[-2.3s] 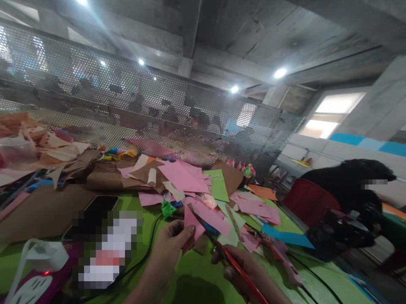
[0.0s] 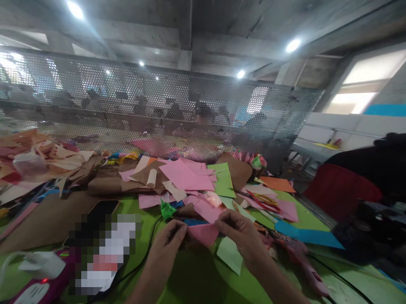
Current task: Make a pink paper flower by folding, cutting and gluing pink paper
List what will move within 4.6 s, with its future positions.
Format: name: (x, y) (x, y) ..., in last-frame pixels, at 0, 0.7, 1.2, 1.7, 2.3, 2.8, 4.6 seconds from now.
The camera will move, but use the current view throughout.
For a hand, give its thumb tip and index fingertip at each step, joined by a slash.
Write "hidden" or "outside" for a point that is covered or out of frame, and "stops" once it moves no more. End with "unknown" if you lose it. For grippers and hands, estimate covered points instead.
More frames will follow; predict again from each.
small folded pink paper: (203, 234) (199, 241) (198, 244) (200, 250) (201, 243) (199, 236) (204, 244)
left hand: (191, 227)/(191, 234) (189, 225)/(190, 234) (185, 224)/(183, 240) (193, 237)/(195, 246) (195, 237)/(193, 253) (192, 237)/(193, 250) (196, 241)/(196, 254)
right hand: (216, 220)/(220, 226) (207, 231)/(210, 238) (207, 232)/(209, 238) (205, 237)/(206, 242) (209, 227)/(212, 235) (207, 229)/(209, 241) (205, 231)/(208, 236)

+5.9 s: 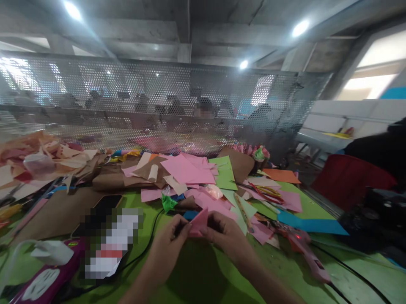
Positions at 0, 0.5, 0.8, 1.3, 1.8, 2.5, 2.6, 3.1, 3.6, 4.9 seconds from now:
small folded pink paper: (199, 223) (198, 223) (200, 219) (203, 217) (201, 214) (202, 215) (202, 214) (180, 202) (173, 211) (170, 211)
large pink paper sheet: (188, 170) (188, 170) (188, 170) (188, 170) (188, 170) (188, 170) (188, 170) (188, 170) (188, 170) (197, 253)
left hand: (192, 224)/(190, 234) (193, 223)/(189, 238) (192, 223)/(188, 237) (192, 225)/(187, 239) (190, 222)/(186, 235) (191, 224)/(187, 236) (190, 222)/(187, 234) (168, 210)/(167, 222) (162, 212)/(160, 211) (172, 257)/(177, 241)
right hand: (199, 227)/(198, 227) (194, 232)/(194, 233) (196, 229)/(195, 230) (199, 225)/(207, 232) (201, 220)/(213, 230) (201, 222)/(206, 229) (202, 219)/(212, 229) (214, 206)/(217, 215) (208, 193)/(204, 187) (229, 269)/(221, 271)

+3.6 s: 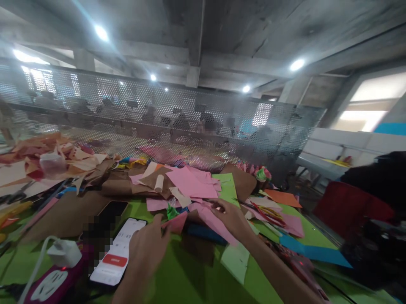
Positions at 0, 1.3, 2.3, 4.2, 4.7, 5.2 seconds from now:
large pink paper sheet: (192, 182) (206, 263) (188, 301) hidden (181, 298) outside
left hand: (167, 223)/(164, 222) (182, 267)/(192, 250) outside unknown
right hand: (212, 208)/(208, 201) (236, 285)/(228, 286) outside unknown

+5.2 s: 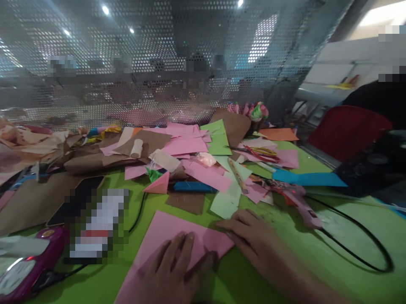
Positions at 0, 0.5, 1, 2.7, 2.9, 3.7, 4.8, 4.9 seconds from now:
large pink paper sheet: (174, 252) (176, 250) (177, 247) hidden (184, 275) (204, 272) outside outside
left hand: (203, 279)/(213, 252) (193, 268)/(211, 254) (193, 267)/(211, 253) unknown
right hand: (236, 227)/(221, 224) (239, 292)/(214, 260) (239, 289)/(216, 253) unknown

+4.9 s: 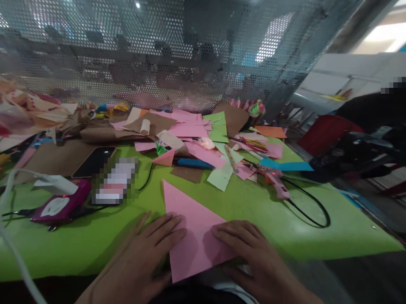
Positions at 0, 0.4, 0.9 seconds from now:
large pink paper sheet: (193, 236) (192, 235) (187, 217)
left hand: (164, 263)/(189, 233) (161, 259)/(187, 227) (163, 247)/(177, 235)
right hand: (226, 261)/(213, 231) (225, 264)/(207, 226) (223, 229)/(214, 231)

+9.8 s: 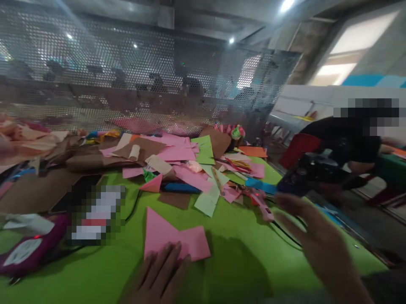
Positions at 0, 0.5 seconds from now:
left hand: (173, 280)/(188, 256) (148, 287)/(152, 243)

